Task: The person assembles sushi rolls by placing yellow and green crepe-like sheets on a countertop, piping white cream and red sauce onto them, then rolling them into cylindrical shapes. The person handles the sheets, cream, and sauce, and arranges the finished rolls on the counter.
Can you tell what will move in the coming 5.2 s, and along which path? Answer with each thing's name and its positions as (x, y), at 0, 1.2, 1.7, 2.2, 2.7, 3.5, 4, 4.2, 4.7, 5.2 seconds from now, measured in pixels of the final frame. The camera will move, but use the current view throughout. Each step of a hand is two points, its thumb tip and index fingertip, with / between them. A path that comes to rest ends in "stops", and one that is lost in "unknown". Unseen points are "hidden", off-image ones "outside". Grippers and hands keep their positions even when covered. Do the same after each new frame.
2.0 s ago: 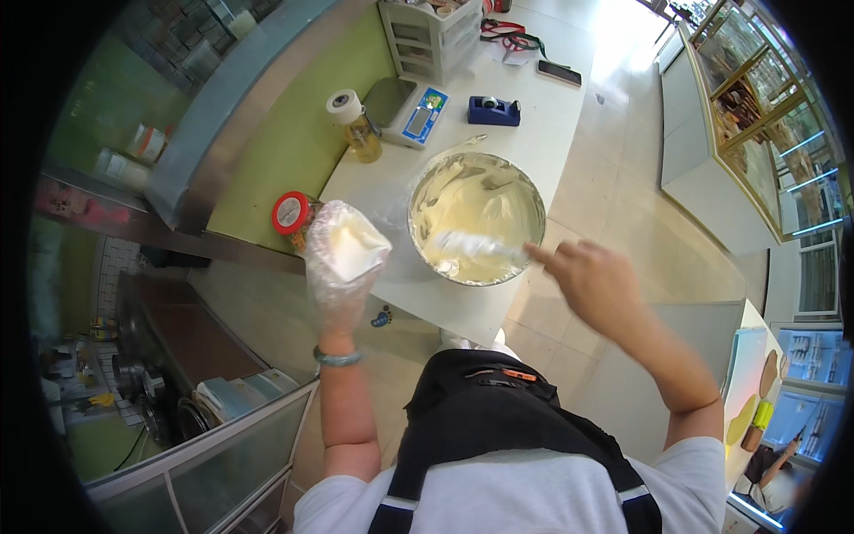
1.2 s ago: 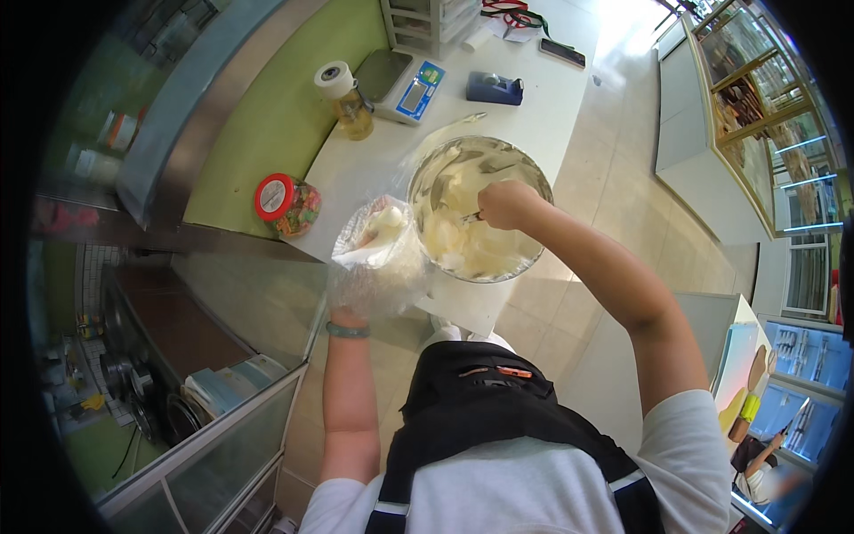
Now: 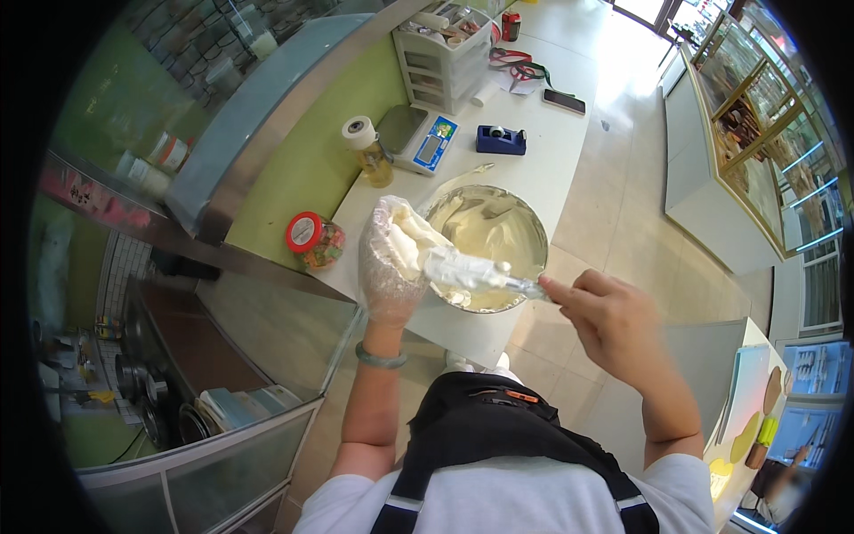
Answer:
metal spatula with brown handle: (504, 280) (485, 281) (428, 275) (449, 292) (508, 287) stops
clear piping bag of cream: (400, 247) (339, 310) (380, 274) (382, 266) (339, 277) (352, 265) (389, 315) (423, 280) (508, 255) (534, 216)
left hand: (447, 254)/(389, 204) (372, 313)/(310, 279) (430, 274)/(359, 232) (413, 259)/(341, 229) (371, 278)/(315, 240) (333, 308)/(331, 278) (416, 261)/(425, 223) (441, 219)/(462, 199) (578, 171)/(590, 182) (554, 162)/(548, 117)
right hand: (570, 311)/(536, 274) (512, 277)/(511, 288) (495, 320)/(463, 275) (533, 329)/(491, 299) (418, 309)/(409, 305) (410, 277)/(390, 219) (360, 310)/(340, 274) (383, 269)/(359, 235) (470, 220)/(451, 188) (521, 169)/(511, 183)

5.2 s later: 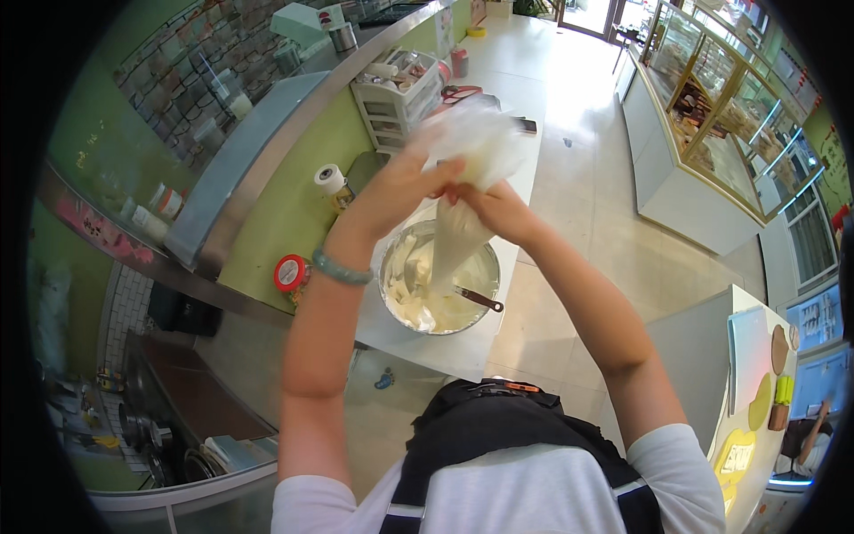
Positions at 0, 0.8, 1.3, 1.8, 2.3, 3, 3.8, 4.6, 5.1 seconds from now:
clear piping bag of cream: (462, 220) (441, 256) (538, 305) (649, 518) outside outside outside outside outside
left hand: (461, 168)/(458, 134) (457, 285)/(446, 230) (584, 369)/(602, 311) outside (693, 519)/(696, 525) (723, 479)/(720, 489) (716, 488)/(712, 497) (702, 512)/(699, 519) outside
right hand: (445, 183)/(440, 198) (408, 209)/(413, 232) (531, 334)/(540, 329) (659, 499)/(657, 489) outside outside outside outside outside

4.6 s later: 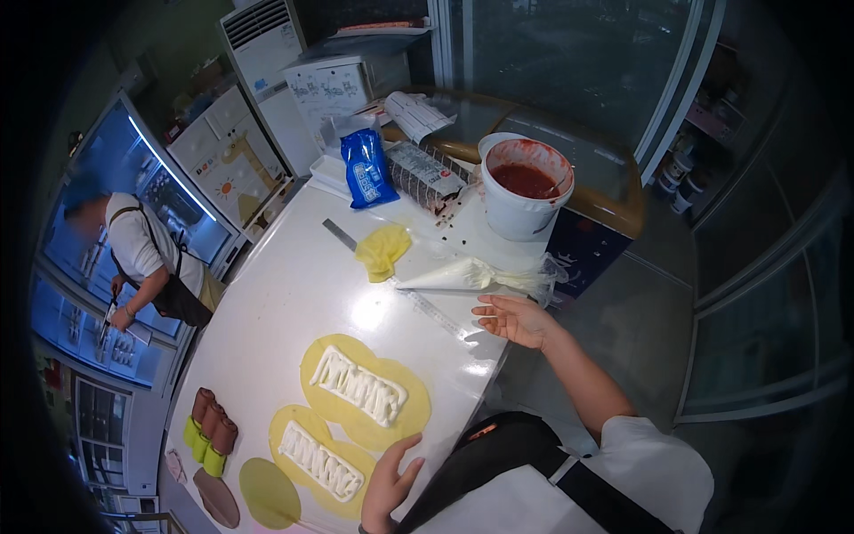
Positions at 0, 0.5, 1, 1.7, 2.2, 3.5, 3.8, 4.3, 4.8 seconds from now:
sauce spoon: hidden (532, 203) (512, 169) (550, 179) (407, 311) (367, 378) (398, 304) (517, 160) (542, 178)
left hand: (422, 461)/(418, 438) (429, 392)/(427, 368) (435, 377)/(433, 354) (447, 381)/(440, 359) (448, 437)/(434, 415) unknown
right hand: (502, 276)/(490, 282) (546, 190)/(548, 186) (516, 163)/(510, 162) (571, 158)/(560, 166) (443, 260)/(431, 271) (391, 355)/(385, 361) (430, 263)/(420, 272) (521, 151)/(520, 152) (566, 156)/(555, 166)

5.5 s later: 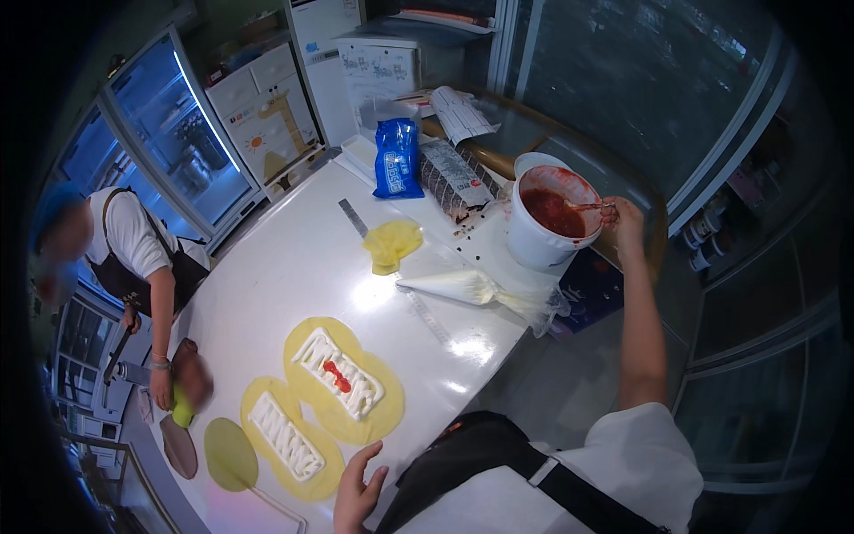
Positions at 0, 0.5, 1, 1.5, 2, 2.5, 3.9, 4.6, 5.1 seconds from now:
sauce spoon: (584, 207) (305, 386) (277, 422) (263, 420) (289, 444) (289, 441) (566, 187) hidden hidden
left hand: (385, 470)/(379, 445) (382, 500)/(369, 480) (366, 526)/(350, 511) (353, 533)/(338, 518) (352, 533)/(338, 516) (345, 531)/(331, 514) (352, 505)/(344, 486) (341, 518)/(326, 511) (300, 481)/(287, 477)
right hand: (617, 196)/(604, 199) (329, 347)/(321, 355) (288, 405)/(284, 407) (284, 409)/(277, 411) (314, 437)/(304, 440) (315, 434)/(306, 438) (591, 208)/(585, 192) (353, 346)/(330, 331) (284, 467)/(279, 470)

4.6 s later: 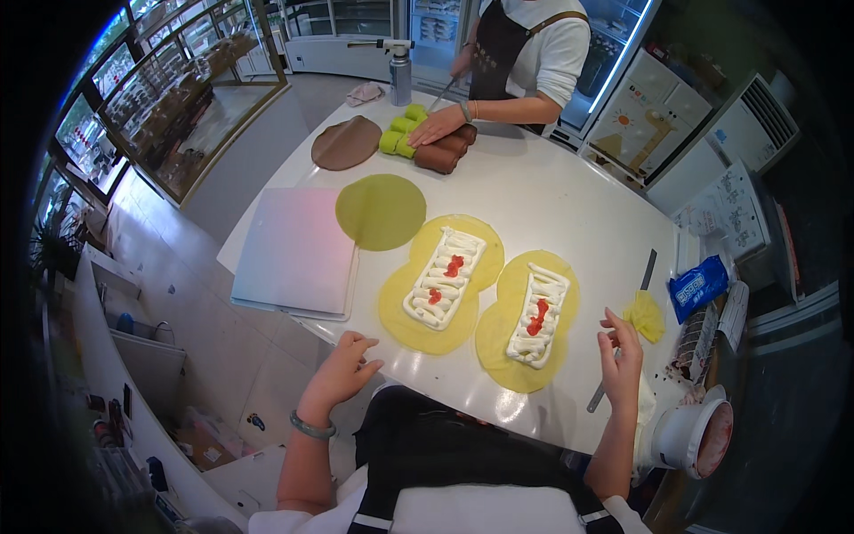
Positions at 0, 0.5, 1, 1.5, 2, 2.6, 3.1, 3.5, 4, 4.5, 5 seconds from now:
left hand: (379, 364)/(376, 343) (391, 301)/(388, 285) (411, 310)/(407, 303) (418, 286)/(412, 277) (424, 268)/(418, 261) (426, 260)/(419, 258) (463, 262)/(463, 224) (482, 288)/(497, 281) (462, 303)/(462, 301) (498, 271)/(500, 272) (471, 251)/(477, 249)
right hand: (601, 336)/(606, 310) (404, 280)/(396, 275) (432, 292)/(432, 286) (433, 235)/(434, 225) (452, 237)/(452, 233) (440, 229)/(443, 229) (493, 263)/(489, 249) (458, 360)/(469, 361) (442, 333)/(447, 337) (482, 300)/(491, 305) (459, 277)/(464, 278)

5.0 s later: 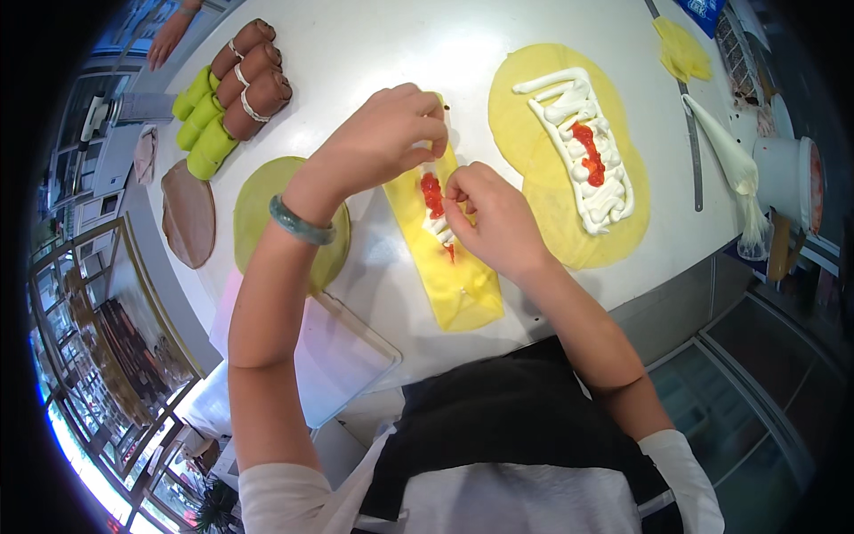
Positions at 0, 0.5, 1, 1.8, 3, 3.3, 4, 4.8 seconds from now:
yellow crepe with cream filling: (438, 214) (435, 218) (438, 219) (432, 210) (424, 190) (412, 158) (402, 126) (380, 94)
left hand: (426, 154)/(430, 148) (430, 183)/(394, 130) (440, 308)/(415, 265) (442, 299)/(443, 278) (406, 227)/(395, 197) (384, 167)/(371, 131) (381, 128)/(380, 110) (468, 227)/(457, 205)
right hand: (447, 201)/(455, 196) (411, 204)/(423, 122) (494, 306)/(495, 239) (493, 273)/(487, 263) (471, 204)/(457, 174) (442, 137)/(432, 118) (422, 126)/(413, 96) (525, 187)/(502, 170)

